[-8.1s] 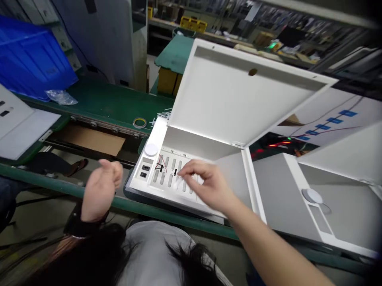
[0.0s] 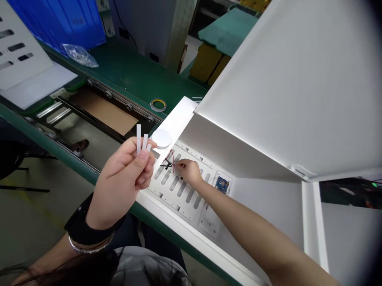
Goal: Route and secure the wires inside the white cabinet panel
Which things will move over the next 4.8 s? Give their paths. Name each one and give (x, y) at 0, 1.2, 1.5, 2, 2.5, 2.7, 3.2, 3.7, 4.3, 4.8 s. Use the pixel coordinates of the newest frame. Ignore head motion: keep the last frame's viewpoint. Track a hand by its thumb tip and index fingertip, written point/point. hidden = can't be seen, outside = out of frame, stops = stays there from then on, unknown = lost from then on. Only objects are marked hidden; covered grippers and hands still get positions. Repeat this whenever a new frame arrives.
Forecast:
bunch of white adhesive strips: (143, 141) (137, 138) (139, 138) (140, 138) (140, 138) (141, 140) (151, 145) (160, 151) (160, 147) (155, 138)
left hand: (149, 149)/(156, 148) (146, 143)/(151, 146) (147, 145)/(153, 147) (149, 148)/(155, 146) (150, 146)/(155, 145) (151, 147)/(156, 146) (167, 153)/(163, 156) (174, 160)/(170, 170) (175, 150)/(169, 165) (161, 140)/(170, 151)
right hand: (179, 165)/(176, 166) (174, 166)/(174, 170) (172, 165)/(173, 170) (171, 164)/(170, 166) (180, 168)/(175, 168) (179, 168)/(177, 169) (185, 164)/(183, 164) (185, 169)/(184, 164) (192, 172)/(180, 173) (175, 171)/(171, 172)

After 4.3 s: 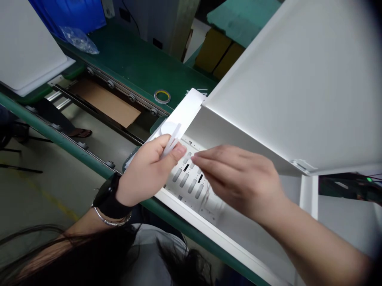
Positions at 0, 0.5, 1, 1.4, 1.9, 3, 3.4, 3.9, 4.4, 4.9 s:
bunch of white adhesive strips: (171, 141) (167, 132) (167, 129) stops
left hand: (186, 143)/(180, 158) (173, 133)/(181, 145) (172, 134)/(180, 145) (171, 134)/(179, 145) (174, 135)/(180, 145) (175, 133)/(181, 144) (175, 133)/(181, 143) (174, 133)/(181, 144) stops
right hand: (202, 165)/(190, 166) (179, 164)/(174, 164) (176, 162)/(172, 165) (172, 160)/(171, 164) (176, 166)/(173, 167) (178, 166)/(174, 167) (177, 165)/(175, 169) (176, 164)/(171, 164) unknown

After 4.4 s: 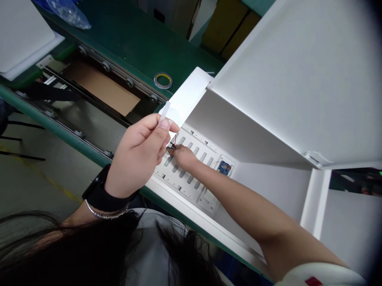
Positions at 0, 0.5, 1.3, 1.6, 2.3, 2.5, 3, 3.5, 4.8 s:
bunch of white adhesive strips: (164, 114) (164, 113) (163, 113) (165, 113) (202, 146) (209, 158) (198, 150) (187, 127) (189, 127)
red and black wires: (173, 145) (172, 144) (172, 143) (172, 144) (180, 138) (187, 133) (187, 133) hidden hidden
left hand: (171, 120)/(179, 133) (169, 119)/(178, 132) (169, 119)/(177, 132) (172, 120)/(180, 131) (206, 150)/(199, 168) (220, 158)/(214, 162) (207, 150)/(204, 165) (196, 131)/(201, 141) (193, 135)/(202, 145)

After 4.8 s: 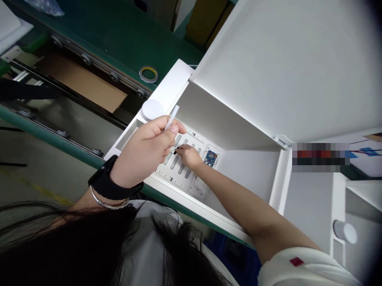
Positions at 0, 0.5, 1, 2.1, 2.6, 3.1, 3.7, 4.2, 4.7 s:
bunch of white adhesive strips: (172, 118) (173, 121) (176, 120) (163, 129) (172, 128) (175, 128) (176, 127) (176, 128) (180, 128)
left hand: (176, 126)/(184, 134) (177, 127)/(185, 135) (179, 127)/(189, 133) (179, 135)/(179, 115) (172, 136)/(186, 116) (175, 132)/(191, 118) (175, 132)/(191, 119) (176, 135)/(192, 121) (178, 136)/(192, 125)
right hand: (180, 152)/(175, 151) (182, 152)/(176, 150) (187, 157)/(184, 157) (192, 148)/(192, 145) (180, 154)/(175, 153) unknown

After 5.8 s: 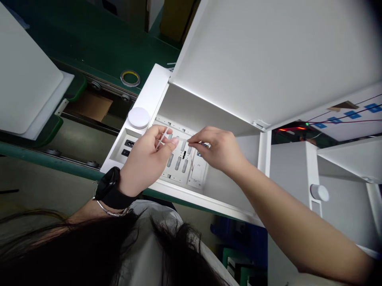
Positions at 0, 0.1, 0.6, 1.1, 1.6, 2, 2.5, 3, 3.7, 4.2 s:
left hand: (178, 139)/(174, 133) (171, 134)/(172, 131) (175, 140)/(174, 133) stops
right hand: (191, 142)/(186, 144) (193, 143)/(189, 145) (187, 153)/(183, 155) (185, 149)/(185, 149) (187, 146)/(187, 146) (189, 153)/(188, 154) (188, 156)/(183, 157) stops

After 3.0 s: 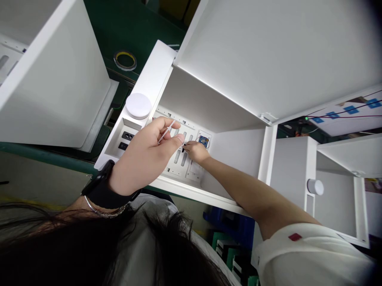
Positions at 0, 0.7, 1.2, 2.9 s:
bunch of white adhesive strips: (167, 131) (166, 131) (166, 130) (177, 131)

